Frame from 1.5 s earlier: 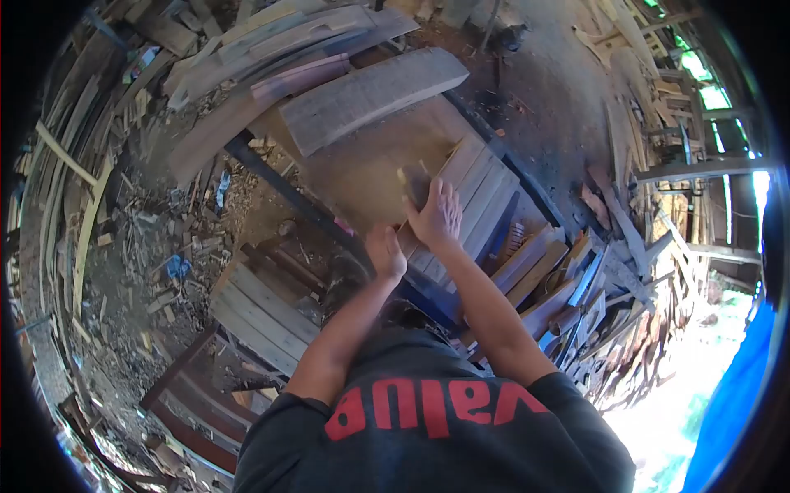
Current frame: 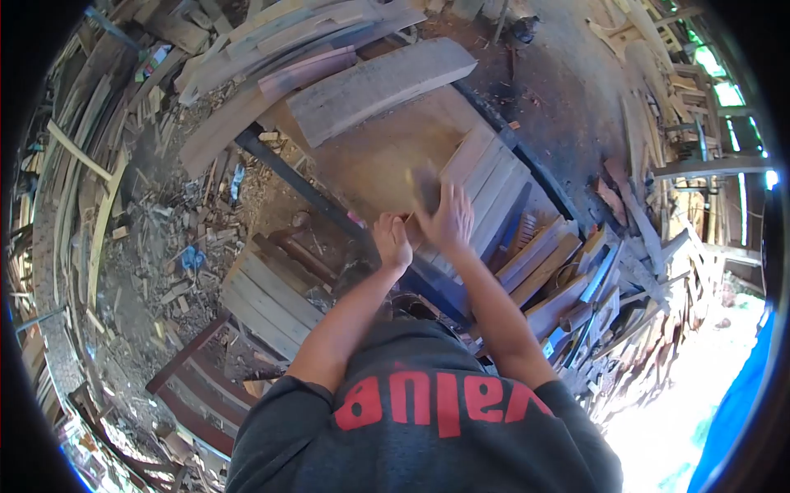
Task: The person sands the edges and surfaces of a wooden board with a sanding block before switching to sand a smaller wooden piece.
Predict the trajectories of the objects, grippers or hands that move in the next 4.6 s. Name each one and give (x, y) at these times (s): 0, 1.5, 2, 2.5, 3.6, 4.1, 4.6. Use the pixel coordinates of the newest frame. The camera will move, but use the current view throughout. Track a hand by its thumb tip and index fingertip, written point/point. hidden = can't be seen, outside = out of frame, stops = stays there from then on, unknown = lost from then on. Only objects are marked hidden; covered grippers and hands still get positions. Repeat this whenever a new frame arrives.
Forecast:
slatted wooden board: (478, 195) (475, 195) (478, 190) (486, 191) (492, 163) (495, 143) (485, 177)
wooden sanding block with dark sandpaper: (425, 190) (418, 222) (415, 211) (411, 211) (427, 184) (471, 198) (504, 228)
left hand: (398, 221)/(406, 219) (402, 222)/(407, 216) (401, 217)/(406, 220) (462, 224)/(461, 214) (465, 187)/(460, 189) (427, 153)/(419, 150) (456, 208)/(436, 203)
right hand: (420, 205)/(443, 190) (414, 234)/(438, 208) (412, 230)/(434, 206) (415, 241)/(428, 215) (422, 202)/(441, 178) (457, 206)/(476, 198) (498, 226)/(510, 235)

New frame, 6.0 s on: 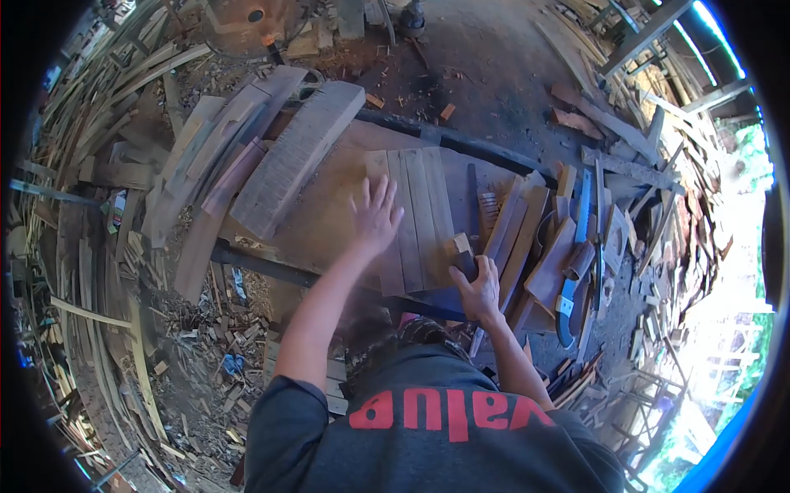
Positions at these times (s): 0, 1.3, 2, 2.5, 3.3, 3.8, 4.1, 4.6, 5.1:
slatted wooden board: (412, 219) (416, 223) (420, 225) (421, 225) (435, 237) (432, 233) (440, 227) (416, 210) (415, 220)
wooden sanding block with dark sandpaper: (467, 264) (496, 297) (494, 304) (496, 315) (502, 339) (508, 334) (506, 326) (496, 309) (495, 284)
left hand: (400, 210)/(392, 181) (445, 213)/(435, 179) (448, 283)/(450, 248) (436, 291)/(445, 279) (445, 275)/(454, 272) (445, 271)/(452, 270) (448, 281)/(464, 261) (453, 286)/(457, 282) (442, 192)/(435, 162)
right hand: (452, 272)/(474, 261) (485, 305)/(502, 303) (484, 311)/(499, 308) (487, 322)/(503, 320) (497, 342)/(501, 341) (503, 337)/(507, 335) (500, 332)/(505, 329) (489, 317)/(499, 313) (488, 288)/(495, 291)

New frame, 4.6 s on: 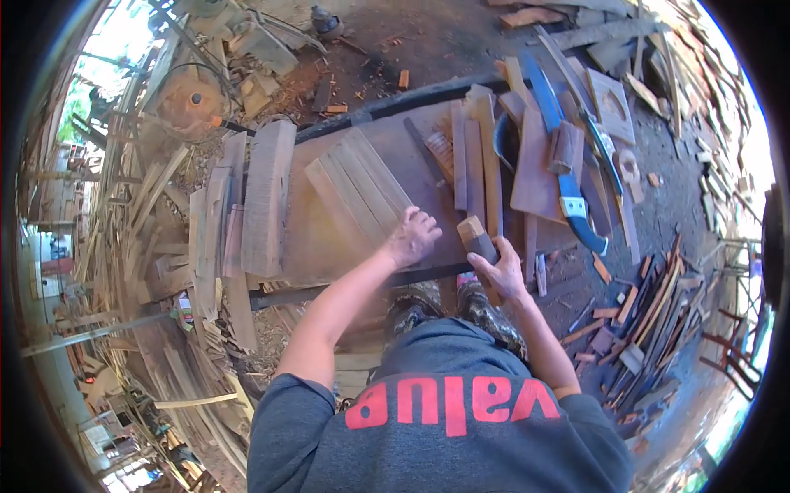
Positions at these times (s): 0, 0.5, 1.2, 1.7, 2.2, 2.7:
slatted wooden board: (360, 192) (369, 202) (367, 199) (365, 195) (360, 199) (373, 206)
wooden sanding block with dark sandpaper: (480, 246) (465, 222) (427, 183) (411, 153) (389, 158) (327, 166)
left hand: (432, 241)/(433, 236) (378, 163)/(357, 142) (351, 118)/(361, 133) (316, 160)/(307, 153) (314, 184)/(312, 183) (350, 217)/(342, 211)
right hand: (470, 258)/(489, 248) (453, 230)/(472, 227) (420, 168)/(424, 181) (397, 155)/(424, 155) (379, 170)/(402, 157) (326, 173)/(333, 151)

